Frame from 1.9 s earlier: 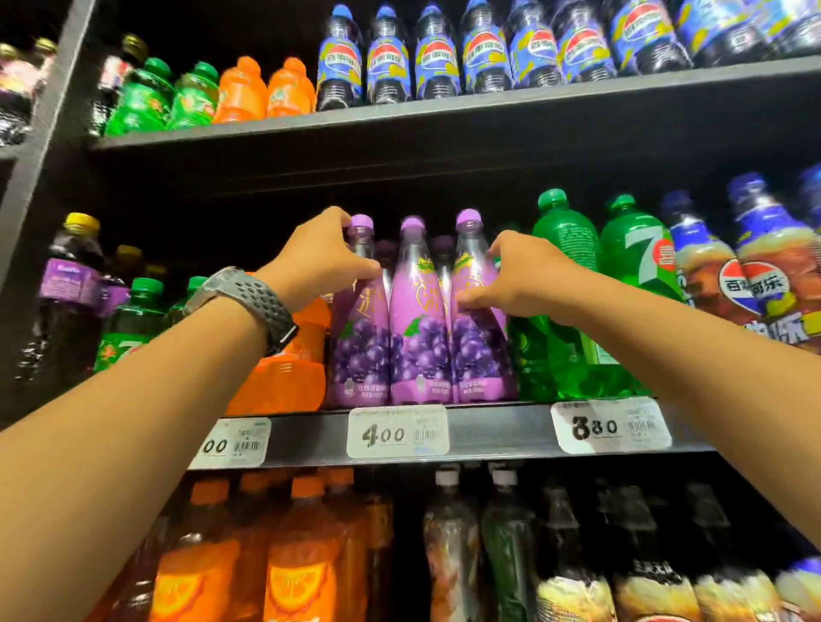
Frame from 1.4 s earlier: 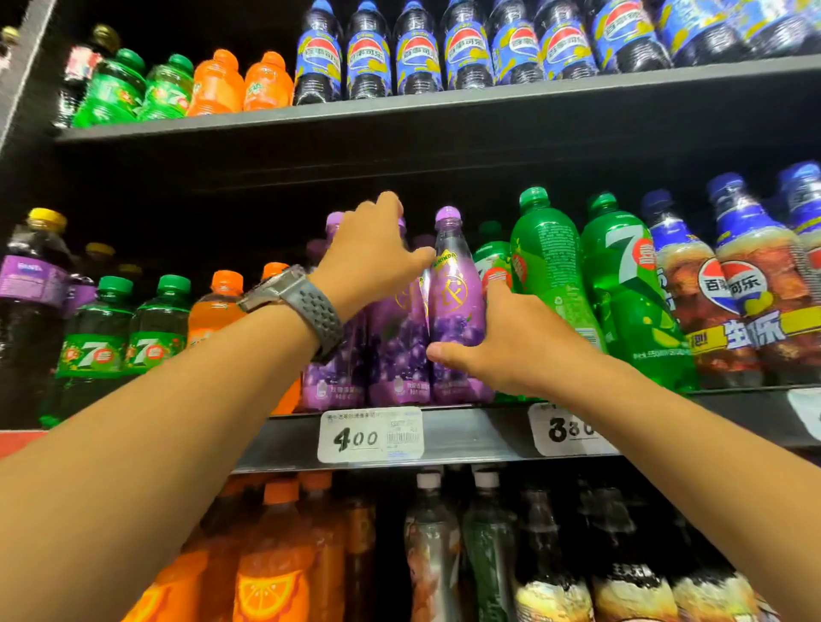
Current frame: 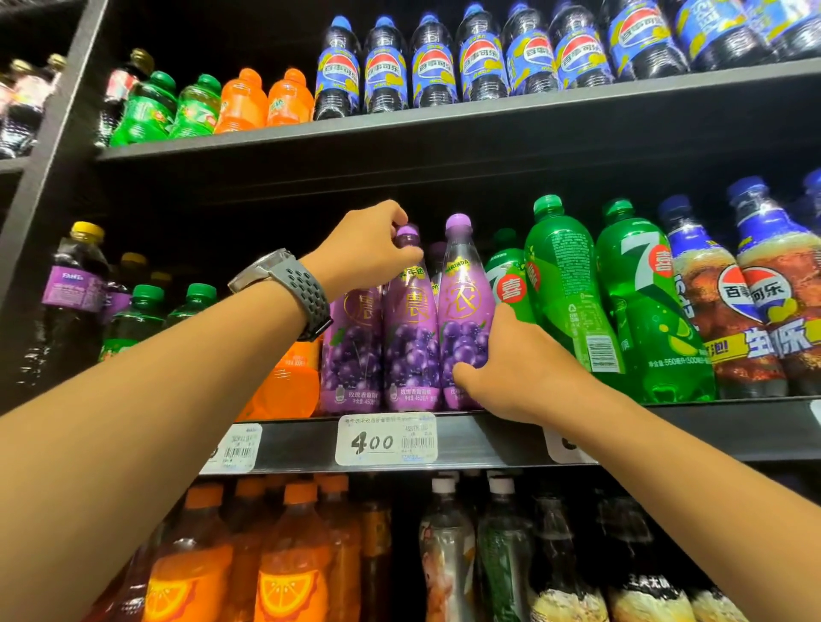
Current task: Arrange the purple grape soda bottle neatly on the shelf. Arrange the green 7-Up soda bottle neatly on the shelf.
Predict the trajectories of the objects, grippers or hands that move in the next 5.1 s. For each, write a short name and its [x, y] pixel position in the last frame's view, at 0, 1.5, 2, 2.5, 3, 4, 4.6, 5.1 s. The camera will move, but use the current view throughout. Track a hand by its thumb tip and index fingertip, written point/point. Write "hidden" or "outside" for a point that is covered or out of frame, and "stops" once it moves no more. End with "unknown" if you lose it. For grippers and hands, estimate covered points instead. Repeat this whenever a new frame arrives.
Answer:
purple grape soda bottle: [410, 327] [411, 325] [409, 324] [406, 322] [414, 311] stops
green 7-Up bottle: [571, 301] [571, 301] [571, 301] [571, 301] [571, 301] [592, 297] [593, 302] [611, 299]
green 7-Up bottle: [650, 305] [650, 305] [650, 305] [650, 305] [650, 305] [725, 295] [707, 301] [718, 298]
left hand: [422, 247]/[408, 220] [444, 260]/[423, 207] [424, 255]/[414, 229] [434, 250]/[416, 220] [509, 229]/[501, 197] [589, 227]/[549, 241] [604, 235]/[520, 210] [604, 344]/[535, 290]
right hand: [454, 361]/[491, 331] [441, 374]/[481, 319] [442, 374]/[477, 305] [433, 379]/[475, 305] [627, 235]/[632, 216] [615, 250]/[653, 235] [604, 249]/[639, 238] [644, 363]/[645, 327]

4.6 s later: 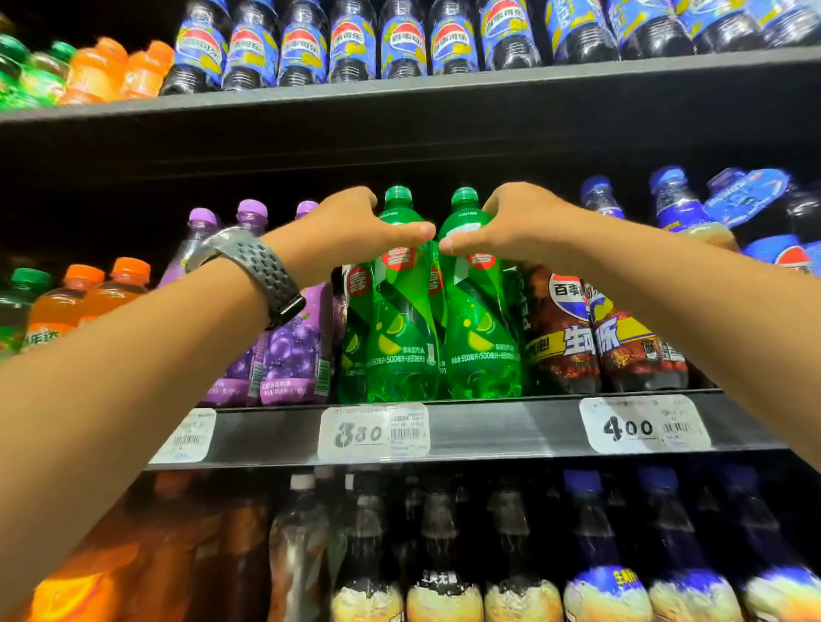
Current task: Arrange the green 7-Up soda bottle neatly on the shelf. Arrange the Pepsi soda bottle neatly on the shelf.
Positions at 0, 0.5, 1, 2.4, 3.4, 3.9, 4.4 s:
green 7-Up bottle: [402, 298] [400, 295] [401, 294] [403, 270] stops
green 7-Up bottle: [477, 298] [475, 295] [473, 293] [481, 280] stops
Pepsi bottle with brown label: [561, 314] [561, 314] [561, 314] [549, 302] [543, 304] [552, 300] [560, 291]
Pepsi bottle with brown label: [629, 301] [629, 301] [629, 301] [627, 287] [612, 290] stops
left hand: [436, 230]/[377, 201] [422, 340]/[379, 284] [425, 336]/[388, 290] [574, 230]/[541, 208] [577, 225]/[540, 190] [568, 230]/[541, 201] [572, 220]/[534, 159]
right hand: [434, 244]/[483, 234] [452, 360]/[476, 323] [451, 355]/[476, 314] [596, 235]/[666, 236] [603, 268]/[630, 259] [610, 267]/[622, 250] [626, 272]/[613, 257]

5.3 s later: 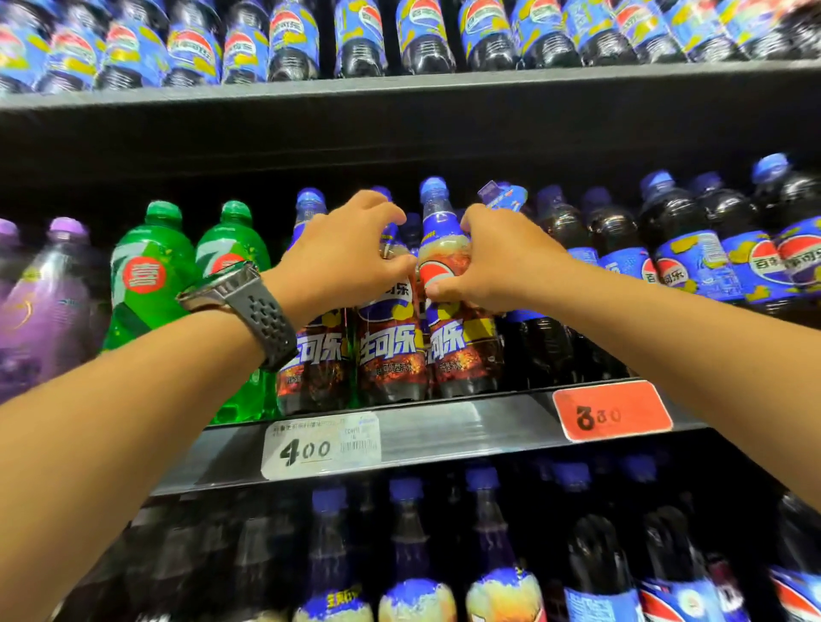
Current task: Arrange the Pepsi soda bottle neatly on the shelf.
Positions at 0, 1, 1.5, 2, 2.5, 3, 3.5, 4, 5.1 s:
Pepsi bottle with blue label: [529, 308] [529, 308] [529, 308] [529, 308] [537, 284] [530, 286] stops
Pepsi bottle with blue label: [577, 269] [577, 269] [577, 269] [577, 269] [592, 283] [584, 286] [583, 285] [589, 280] [565, 286]
Pepsi bottle with blue label: [626, 269] [626, 269] [626, 269] [626, 269] [626, 269] [626, 269] [626, 269] [626, 269] [614, 287]
left hand: [418, 255]/[404, 213] [460, 262]/[427, 218] [478, 245]/[447, 211] [547, 176]/[505, 137] [543, 209]/[496, 178] [538, 215]/[512, 184] [551, 216]/[518, 189] [553, 209]/[544, 158] [595, 214]/[551, 178]
right hand: [421, 289]/[463, 237] [455, 287]/[474, 258] [618, 203]/[615, 205] [595, 194]/[606, 200] [543, 225]/[578, 229] [540, 241]/[558, 234] [539, 246]/[557, 232] [573, 238]/[561, 222] [600, 192]/[595, 189]

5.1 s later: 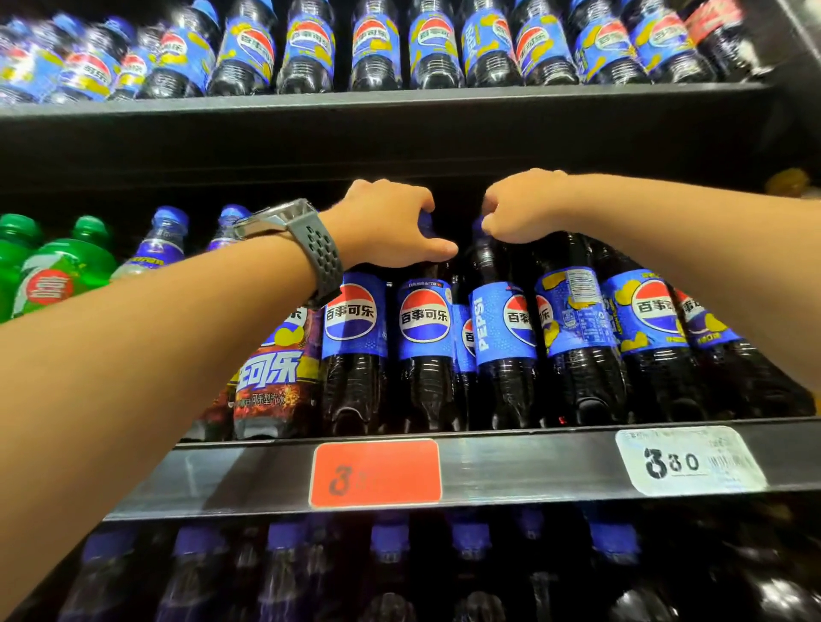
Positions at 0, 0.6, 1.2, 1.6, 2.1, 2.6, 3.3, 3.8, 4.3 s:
lemon Pepsi bottle: [645, 313] [645, 313] [645, 313] [645, 313] [645, 313] [645, 313] [651, 308] [646, 296] [637, 307]
left hand: [462, 243]/[433, 203] [457, 241]/[433, 203] [433, 204]/[433, 205] [439, 195]/[444, 195] [453, 190]/[454, 186] [540, 203]/[536, 201] [550, 205]/[531, 223] [570, 206]/[516, 213] [562, 203]/[525, 222]
right hand: [483, 220]/[490, 217] [456, 219]/[476, 212] [455, 212]/[480, 204] [457, 203]/[488, 199] [485, 191]/[497, 195] [617, 200]/[617, 199] [595, 203]/[603, 211] [588, 186]/[606, 200] [588, 187]/[608, 198]

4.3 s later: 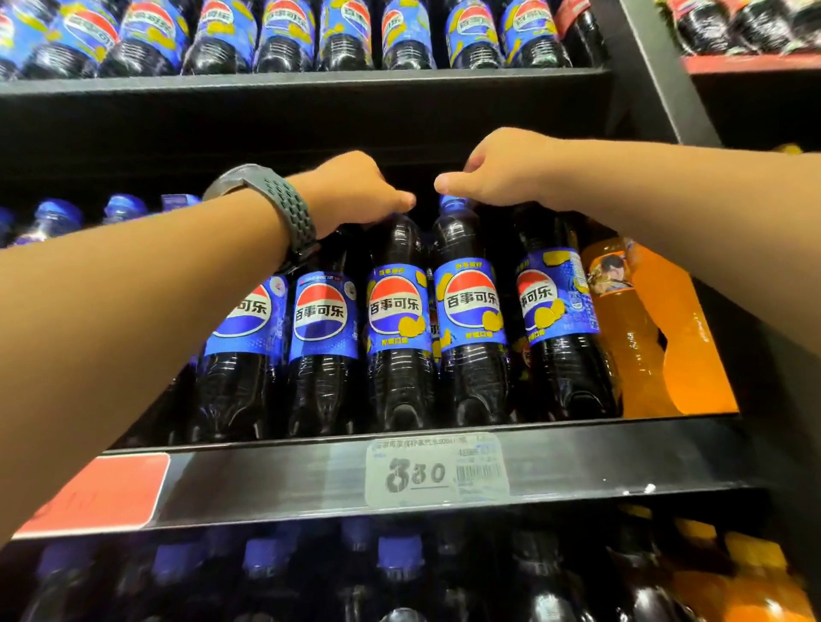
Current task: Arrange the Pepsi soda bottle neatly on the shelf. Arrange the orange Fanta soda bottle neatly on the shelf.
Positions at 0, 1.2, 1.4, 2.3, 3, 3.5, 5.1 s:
lemon Pepsi bottle: [557, 298] [540, 301] [542, 300] [551, 316] stops
orange Fanta bottle: [677, 321] [677, 321] [677, 321] [677, 321] [677, 321] [677, 321] [615, 300]
orange Fanta bottle: hidden hidden hidden outside outside outside [784, 286]
left hand: [416, 197]/[385, 217] [368, 181]/[347, 199] [395, 172]/[360, 198] [448, 205]/[424, 182] [625, 261]/[611, 246] [742, 189]/[710, 173] [655, 155]/[630, 151]
right hand: [433, 180]/[469, 192] [496, 189]/[509, 200] [487, 199]/[522, 201] [533, 164]/[537, 175] [801, 143]/[776, 142] [805, 206]/[803, 185] [755, 151]/[758, 152]

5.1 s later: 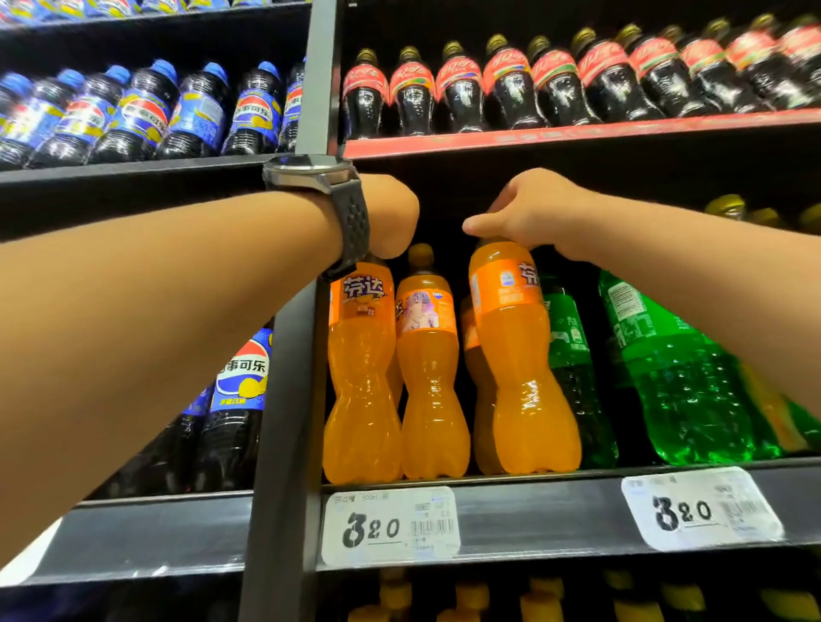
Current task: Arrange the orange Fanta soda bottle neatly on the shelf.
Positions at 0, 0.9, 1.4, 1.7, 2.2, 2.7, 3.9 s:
orange Fanta bottle: [362, 359] [363, 357] [363, 357] [363, 357] [363, 357] [364, 353] [383, 413]
orange Fanta bottle: [428, 363] [435, 362] [439, 347] [439, 350] [435, 352] [435, 369] [435, 369]
orange Fanta bottle: [517, 344] [521, 340] [517, 348] [513, 347] [506, 348] [506, 350] [501, 361]
green Sprite bottle: [571, 359] [571, 359] [571, 359] [571, 359] [571, 359] [571, 359] [554, 354]
green Sprite bottle: [673, 346] [673, 346] [673, 346] [673, 346] [673, 346] [673, 346] [718, 341]
left hand: [383, 224]/[378, 218] [436, 252]/[416, 254] [444, 222]/[420, 241] [448, 220]/[429, 237] [452, 233]/[421, 239] [386, 230]/[379, 235] [555, 243]/[536, 227]
right hand: [460, 220]/[487, 217] [474, 221]/[487, 223] [472, 219]/[485, 220] [473, 220]/[478, 223] [468, 220]/[475, 219] [470, 220]/[482, 221] [612, 204]/[647, 179]

